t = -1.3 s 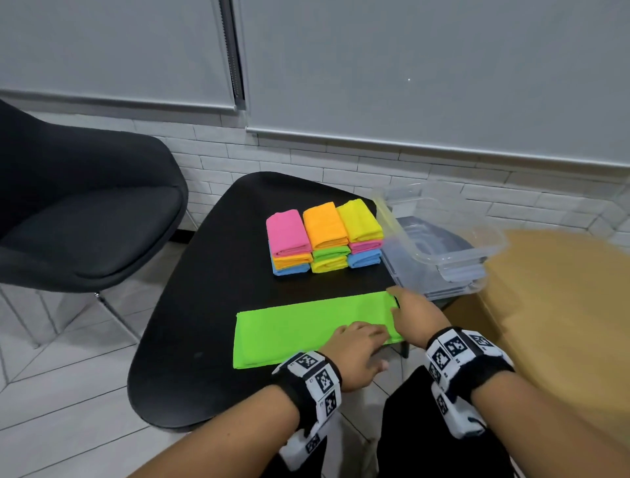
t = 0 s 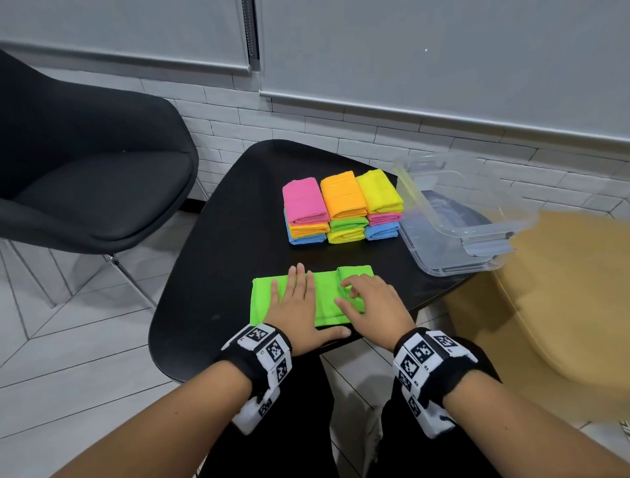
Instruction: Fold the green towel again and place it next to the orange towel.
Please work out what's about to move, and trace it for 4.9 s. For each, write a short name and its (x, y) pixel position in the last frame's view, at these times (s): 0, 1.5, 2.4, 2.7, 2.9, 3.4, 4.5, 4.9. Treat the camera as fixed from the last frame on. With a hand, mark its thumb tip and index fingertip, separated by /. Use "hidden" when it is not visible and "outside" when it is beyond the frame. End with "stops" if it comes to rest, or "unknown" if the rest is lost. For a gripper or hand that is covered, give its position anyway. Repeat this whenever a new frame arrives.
green towel: (315, 298) (325, 296) (338, 292) (334, 296) (334, 296) (335, 297) (326, 282) (326, 284)
left hand: (348, 329)/(309, 271) (306, 287)/(308, 238) (324, 320)/(332, 302) (321, 335)/(336, 292) (320, 348)/(333, 295) (325, 339)/(331, 296) (310, 277)/(320, 261) (299, 296)/(320, 262)
right hand: (338, 295)/(339, 283) (325, 319)/(356, 266) (340, 349)/(343, 274) (351, 366)/(344, 287) (352, 352)/(343, 287) (355, 322)/(341, 291) (333, 296)/(332, 266) (331, 299)/(330, 267)

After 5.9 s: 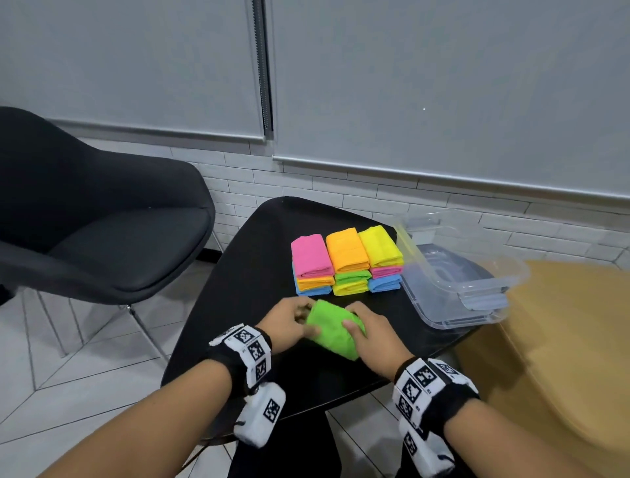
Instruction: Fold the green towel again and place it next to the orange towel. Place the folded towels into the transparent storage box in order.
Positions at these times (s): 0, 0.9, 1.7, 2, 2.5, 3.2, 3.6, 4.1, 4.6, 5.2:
green towel: (335, 328) (311, 242) (320, 242) (317, 249) (319, 250) (310, 250) (275, 255) (234, 263) (232, 257) (230, 257)
pink towel: (311, 255) (311, 255) (311, 255) (322, 260) (322, 264) (313, 268) (274, 275) (231, 286) (229, 284) (226, 283)
orange towel: (348, 249) (348, 249) (348, 249) (343, 255) (345, 255) (336, 256) (301, 260) (261, 266) (260, 261) (265, 264)
stacks of folded colourful towels: (351, 280) (351, 280) (351, 280) (346, 281) (347, 280) (339, 282) (303, 288) (263, 295) (264, 292) (266, 290)
left hand: (320, 333)/(325, 314) (308, 227)/(307, 226) (332, 239)/(329, 226) (326, 247)/(327, 236) (324, 251)/(311, 228) (314, 250)/(299, 229) (279, 254)/(265, 232) (241, 262)/(228, 243) (239, 251)/(231, 233) (333, 254)/(331, 232)
right hand: (344, 319)/(343, 318) (319, 248)/(321, 234) (349, 243)/(349, 228) (350, 255)/(349, 242) (347, 256)/(348, 243) (337, 257)/(339, 243) (303, 261)/(305, 246) (262, 268)/(267, 250) (261, 256)/(267, 239) (386, 210)/(393, 183)

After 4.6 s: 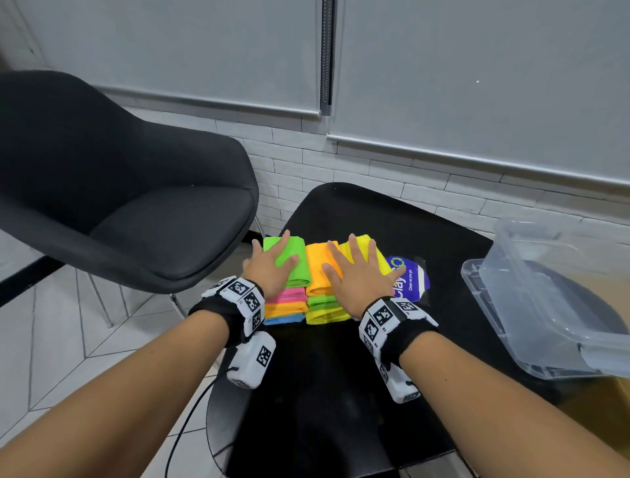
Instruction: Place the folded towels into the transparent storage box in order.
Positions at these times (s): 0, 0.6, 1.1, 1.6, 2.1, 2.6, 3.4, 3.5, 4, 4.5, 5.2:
green towel: (288, 259) (287, 261) (287, 261) (287, 261) (287, 261) (287, 261) (287, 261) (287, 261) (285, 259) (286, 253) (478, 223)
transparent storage box: (561, 298) (561, 298) (578, 301) (564, 299) (517, 320) (506, 344) (514, 336) stops
transparent box lid: (532, 325) (532, 325) (560, 333) (545, 332) (514, 359) (494, 382) (482, 386) stops
left hand: (296, 253)/(287, 229) (424, 275)/(419, 244) (494, 324)/(487, 294) (500, 330)/(490, 297) (467, 350)/(434, 322) (431, 379)/(426, 332) (255, 248)/(261, 245) (253, 251)/(258, 248) (282, 254)/(270, 272) (282, 245)/(277, 255) (470, 217)/(474, 180)
right hand: (324, 263)/(330, 240) (508, 224)/(518, 186) outside outside (601, 322)/(577, 311) (594, 346)/(572, 300) (342, 200)/(349, 194) (323, 223)/(332, 231) (301, 255)/(306, 248) (296, 246)/(313, 228) (476, 203)/(469, 182)

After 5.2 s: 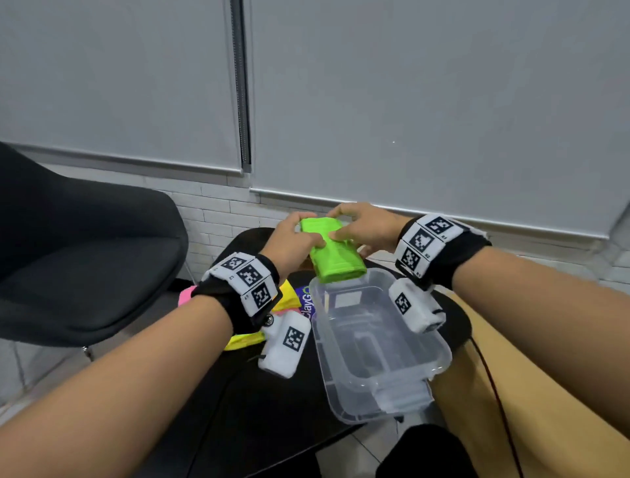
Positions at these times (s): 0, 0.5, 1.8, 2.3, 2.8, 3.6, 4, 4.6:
green towel: (332, 249) (368, 339) (354, 380) (354, 378) stops
pink towel: (187, 295) (187, 295) (187, 295) (187, 295) (187, 295) (199, 308) (196, 299) (278, 253)
left hand: (324, 245)/(324, 220) (353, 317)/(352, 298) (335, 315)/(328, 288) (333, 315)/(327, 288) (297, 296)/(293, 275) (201, 305)/(181, 317) (196, 297)/(185, 299) (275, 254)/(261, 235)
right hand: (329, 236)/(325, 222) (375, 326)/(365, 320) (363, 379)/(349, 368) (387, 379)/(363, 387) (369, 313)/(363, 320) (227, 314)/(227, 299) (224, 301)/(226, 291) (278, 244)/(276, 234)

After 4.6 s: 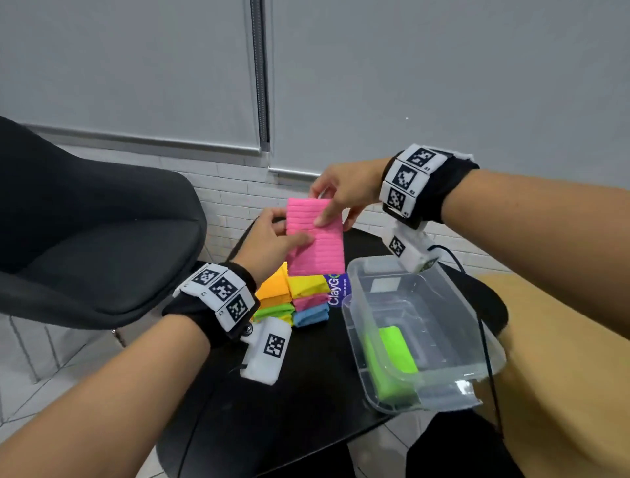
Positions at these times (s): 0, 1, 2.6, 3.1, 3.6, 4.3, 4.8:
pink towel: (315, 237) (435, 352) hidden hidden (435, 349) (427, 351) (427, 351)
left hand: (312, 238)/(296, 216) (372, 301)/(360, 265) (399, 363)/(397, 360) unknown
right hand: (315, 227)/(312, 216) (436, 344)/(436, 327) unknown

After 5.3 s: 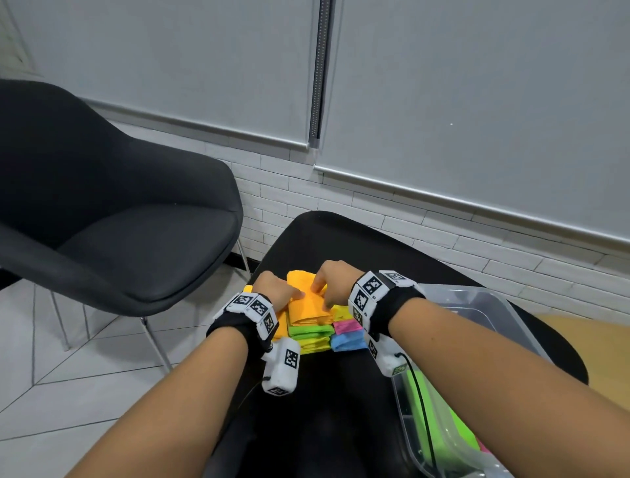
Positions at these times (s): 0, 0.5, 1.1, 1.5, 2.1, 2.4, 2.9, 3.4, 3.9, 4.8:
orange towel: (307, 299) (302, 265) (442, 274) (450, 325) (429, 346) (438, 345) (438, 352) (436, 363) (435, 357) (441, 355)
transparent storage box: (472, 370) (472, 370) (472, 370) (472, 370) (474, 384) (479, 383) (485, 386) (481, 384) (487, 386) (492, 389)
left hand: (305, 294)/(291, 296) (294, 259)/(287, 254) (430, 273)/(412, 246) (416, 291)/(404, 268) (409, 305)/(404, 283) (411, 305)/(407, 284) (415, 306)/(412, 286) (411, 307)/(408, 292) (410, 308)/(408, 291) (396, 288)/(396, 283)
right hand: (324, 308)/(314, 289) (323, 265)/(327, 247) (456, 276)/(474, 252) (472, 325)/(476, 306) (445, 346)/(447, 337) (449, 337)/(465, 330) (451, 354)/(418, 328) (430, 367)/(416, 337) (446, 378)/(419, 328) (458, 342)/(438, 308)

